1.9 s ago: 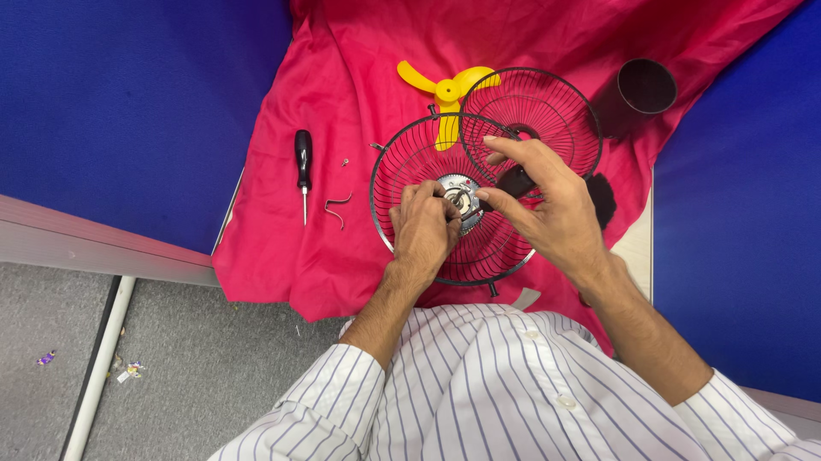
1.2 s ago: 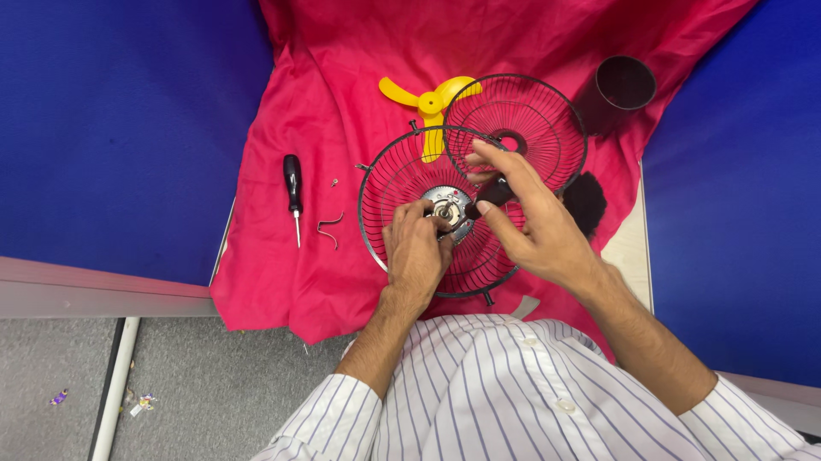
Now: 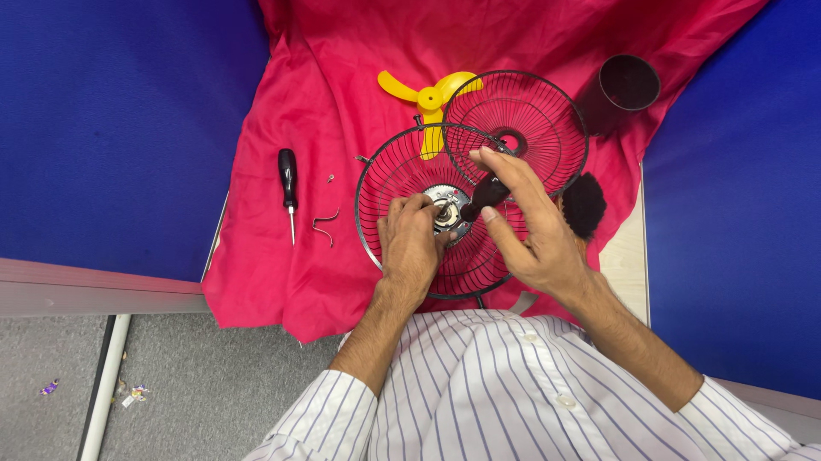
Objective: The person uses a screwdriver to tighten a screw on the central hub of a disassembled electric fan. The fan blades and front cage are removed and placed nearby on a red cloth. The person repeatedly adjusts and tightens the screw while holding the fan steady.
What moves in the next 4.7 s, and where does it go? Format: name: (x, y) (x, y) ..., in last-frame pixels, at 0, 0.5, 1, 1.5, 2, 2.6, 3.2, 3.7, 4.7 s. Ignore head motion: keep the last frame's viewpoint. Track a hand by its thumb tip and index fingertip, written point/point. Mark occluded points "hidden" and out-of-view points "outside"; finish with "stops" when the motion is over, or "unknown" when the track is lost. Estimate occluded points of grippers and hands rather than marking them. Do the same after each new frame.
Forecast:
black-handled screwdriver: (484, 197) (484, 204) (488, 213) (479, 211) (482, 216) (481, 202) (487, 207) (490, 209) (480, 211)
left hand: (455, 240)/(440, 211) (455, 245)/(443, 213) (455, 224)/(463, 212) (449, 212)/(453, 203) stops
right hand: (487, 217)/(490, 166) (486, 221)/(484, 177) (487, 229)/(490, 189) (471, 231)/(479, 186) (480, 231)/(480, 190) (479, 223)/(487, 170) (475, 220)/(486, 170) (477, 222)/(493, 176) (475, 229)/(485, 191)

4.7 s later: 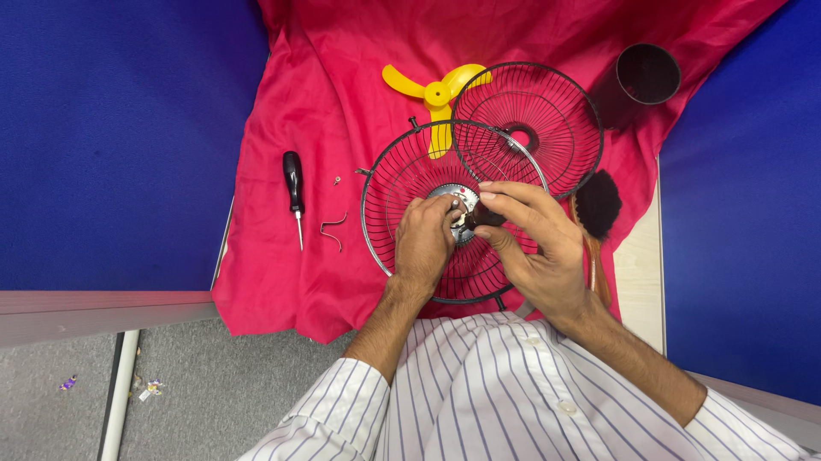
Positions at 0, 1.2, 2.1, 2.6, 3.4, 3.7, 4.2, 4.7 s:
black-handled screwdriver: (484, 216) (496, 195) (486, 207) (491, 208) (504, 202) (504, 207) (509, 205) (512, 207)
right hand: (480, 233)/(488, 197) (502, 214)/(505, 168) (492, 221)/(489, 180) (490, 222)/(496, 182) (493, 218)/(516, 170) (495, 223)/(506, 175) (499, 214)/(513, 170) (497, 216)/(517, 170)

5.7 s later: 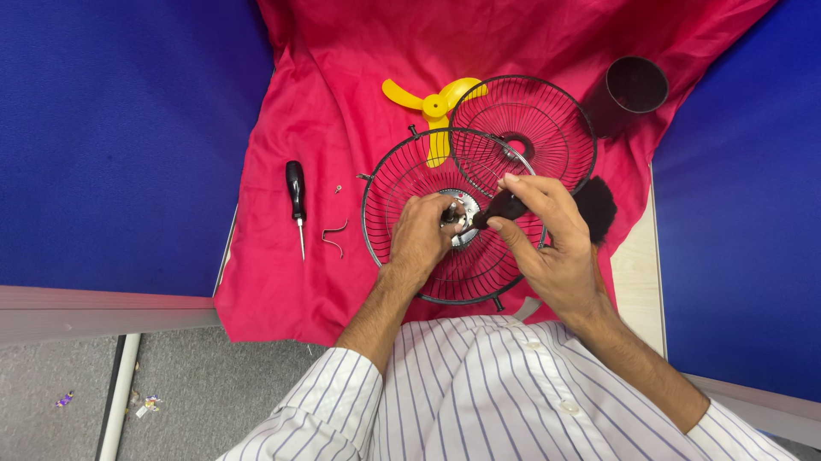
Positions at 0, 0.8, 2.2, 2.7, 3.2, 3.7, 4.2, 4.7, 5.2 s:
right hand: (491, 225)/(506, 179) (507, 216)/(514, 169) (499, 212)/(518, 168) (500, 211)/(519, 166) (493, 213)/(514, 171) (499, 213)/(517, 166) (503, 214)/(514, 164) (489, 217)/(507, 175) (493, 212)/(505, 171)

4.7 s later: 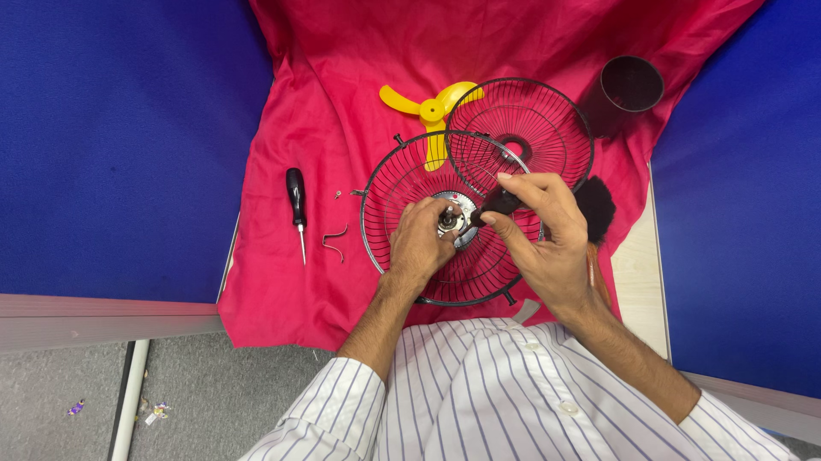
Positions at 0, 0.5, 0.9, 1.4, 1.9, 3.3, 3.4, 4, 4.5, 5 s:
right hand: (484, 219)/(500, 177) (488, 215)/(498, 173) (486, 209)/(501, 166) (503, 203)/(518, 154) (498, 216)/(507, 171) (509, 216)/(518, 171) (493, 214)/(502, 171) (503, 208)/(513, 154) (493, 216)/(498, 170) (484, 204)/(498, 151)

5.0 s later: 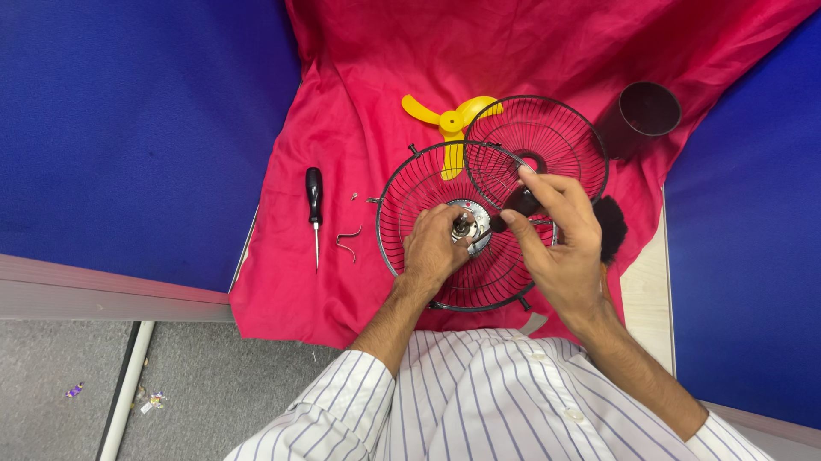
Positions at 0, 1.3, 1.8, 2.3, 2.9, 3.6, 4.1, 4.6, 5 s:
black-handled screwdriver: (516, 207) (521, 213) (540, 217) (562, 215) (579, 220) (595, 217) (516, 230) (510, 243) (496, 243)
fan motor with rear wire cage: (463, 228) (466, 230) (464, 234) (464, 245) (464, 252) stops
small metal screw: hidden hidden hidden hidden (349, 213) (416, 228) (481, 241) (478, 255) (472, 251)
left hand: (467, 245)/(467, 219) (468, 247)/(470, 222) (472, 232)/(470, 222) (470, 236)/(476, 216) (350, 219)/(344, 210) (382, 194)/(378, 186) (478, 243)/(468, 226) (476, 260)/(465, 245) (432, 247)/(419, 226)
right hand: (503, 214)/(521, 164) (503, 220)/(524, 180) (530, 222)/(556, 182) (570, 214)/(602, 179) (584, 200)/(624, 169) (615, 186)/(641, 154) (485, 244)/(489, 227) (484, 259)/(484, 242) (478, 256)/(482, 241)

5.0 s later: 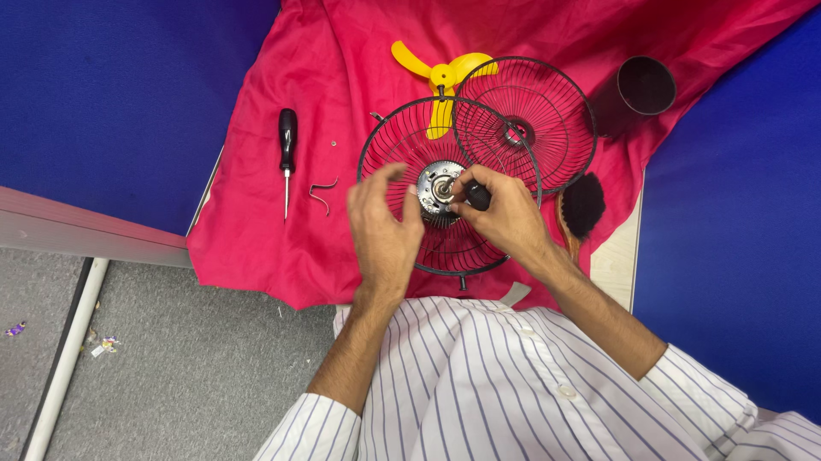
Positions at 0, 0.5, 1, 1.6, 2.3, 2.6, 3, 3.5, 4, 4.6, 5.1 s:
black-handled screwdriver: (476, 196) (442, 137) (422, 147) (415, 155) (507, 77) (466, 128) (461, 134) (454, 138) (443, 130) (458, 130) (448, 128)
small metal screw: (450, 202) (428, 169) hidden hidden hidden hidden hidden hidden hidden hidden hidden
left hand: (410, 193)/(398, 169) (383, 210)/(391, 199) (383, 208)/(391, 203) (377, 197)/(401, 199) (408, 190)/(401, 174) (416, 200)/(415, 180) (413, 195)/(414, 182) (417, 197)/(414, 180) (420, 197)/(413, 173) stops
right hand: (457, 208)/(462, 193) (432, 165)/(428, 147) (424, 179)/(416, 163) (425, 183)/(413, 167) (490, 50)/(510, 25) (460, 105)/(476, 86) (456, 113)/(468, 99) (442, 137)/(452, 105) (437, 142)/(441, 76) (451, 129)/(451, 79) (439, 140)/(441, 72)

